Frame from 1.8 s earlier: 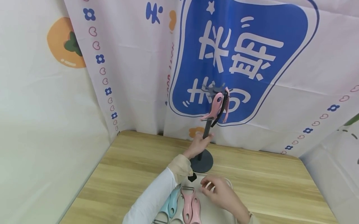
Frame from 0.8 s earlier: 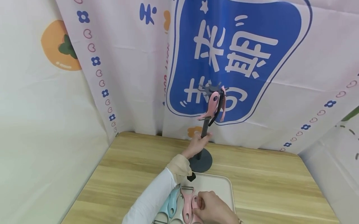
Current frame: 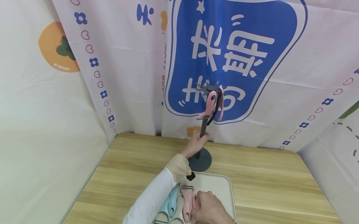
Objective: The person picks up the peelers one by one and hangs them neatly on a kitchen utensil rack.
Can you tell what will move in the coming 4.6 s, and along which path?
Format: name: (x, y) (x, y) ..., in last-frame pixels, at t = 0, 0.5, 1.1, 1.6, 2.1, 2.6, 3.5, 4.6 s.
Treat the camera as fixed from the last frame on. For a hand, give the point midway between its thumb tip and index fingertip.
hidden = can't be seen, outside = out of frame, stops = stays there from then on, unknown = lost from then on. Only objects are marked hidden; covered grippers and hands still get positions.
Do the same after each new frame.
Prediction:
pink peeler: (196, 205) (201, 200) (211, 181) (221, 154) (228, 126) (228, 106) (227, 91) (221, 93)
right hand: (190, 208) (198, 196) (205, 179) (215, 151) (223, 123) (224, 104) (224, 89) (216, 89)

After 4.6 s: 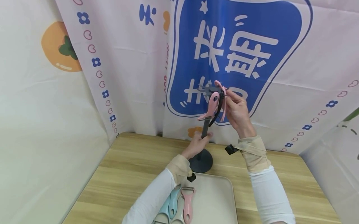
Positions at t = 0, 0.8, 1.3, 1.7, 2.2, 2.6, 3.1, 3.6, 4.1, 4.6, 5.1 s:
light blue peeler: (165, 209) (165, 209) (165, 209) (165, 209) (165, 209) (165, 209) (165, 209) (165, 209) (168, 201) stops
left hand: (203, 140) (203, 140) (203, 140) (206, 138) (195, 139) (186, 145) (176, 163) (165, 190) (161, 198) (163, 201) (163, 203)
right hand: (218, 90) (217, 94) (218, 97) (218, 103) (205, 124) (195, 127) stops

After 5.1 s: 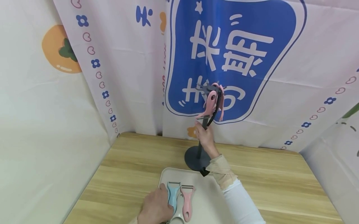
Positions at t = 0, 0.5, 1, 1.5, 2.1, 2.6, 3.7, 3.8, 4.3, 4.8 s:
light blue peeler: (168, 197) (167, 197) (167, 186) (171, 164) (182, 136) (188, 119) (199, 105) stops
left hand: (163, 201) (159, 194) (163, 184) (168, 163) (179, 136) (183, 119) (193, 107) stops

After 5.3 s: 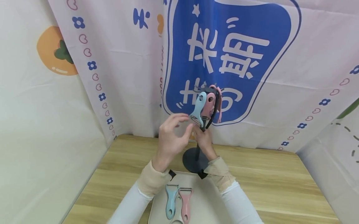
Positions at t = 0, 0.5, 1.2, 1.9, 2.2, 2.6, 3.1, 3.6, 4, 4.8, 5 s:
light blue peeler: (171, 201) (171, 201) (171, 201) (171, 203) (170, 203) (168, 202) (168, 195) (172, 188) (174, 176) (172, 145) (172, 136)
left hand: (186, 122) (179, 149) (172, 184) (169, 194) (167, 197) (164, 195) (162, 193) (168, 191) (172, 177) (167, 145) (168, 138)

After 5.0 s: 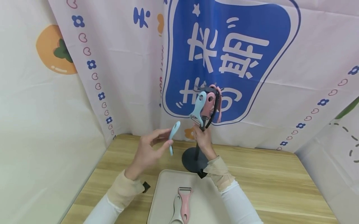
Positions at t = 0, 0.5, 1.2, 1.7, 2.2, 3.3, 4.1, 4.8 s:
light blue peeler: (172, 136) (176, 115) (182, 101) (187, 101) (189, 101) stops
left hand: (168, 137) (170, 118) (175, 104) (181, 103) (183, 103) (185, 105) (175, 137) (177, 171)

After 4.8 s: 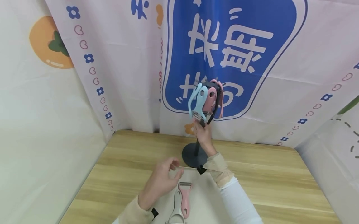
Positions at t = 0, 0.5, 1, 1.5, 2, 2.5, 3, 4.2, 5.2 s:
off-white peeler: (177, 208) (177, 208) (177, 205) (176, 201) (171, 192) (171, 150) (174, 123) (189, 90) (193, 88)
left hand: (177, 167) (172, 194) (171, 199) (170, 198) (167, 186) (169, 146) (172, 120) (184, 91) (187, 90)

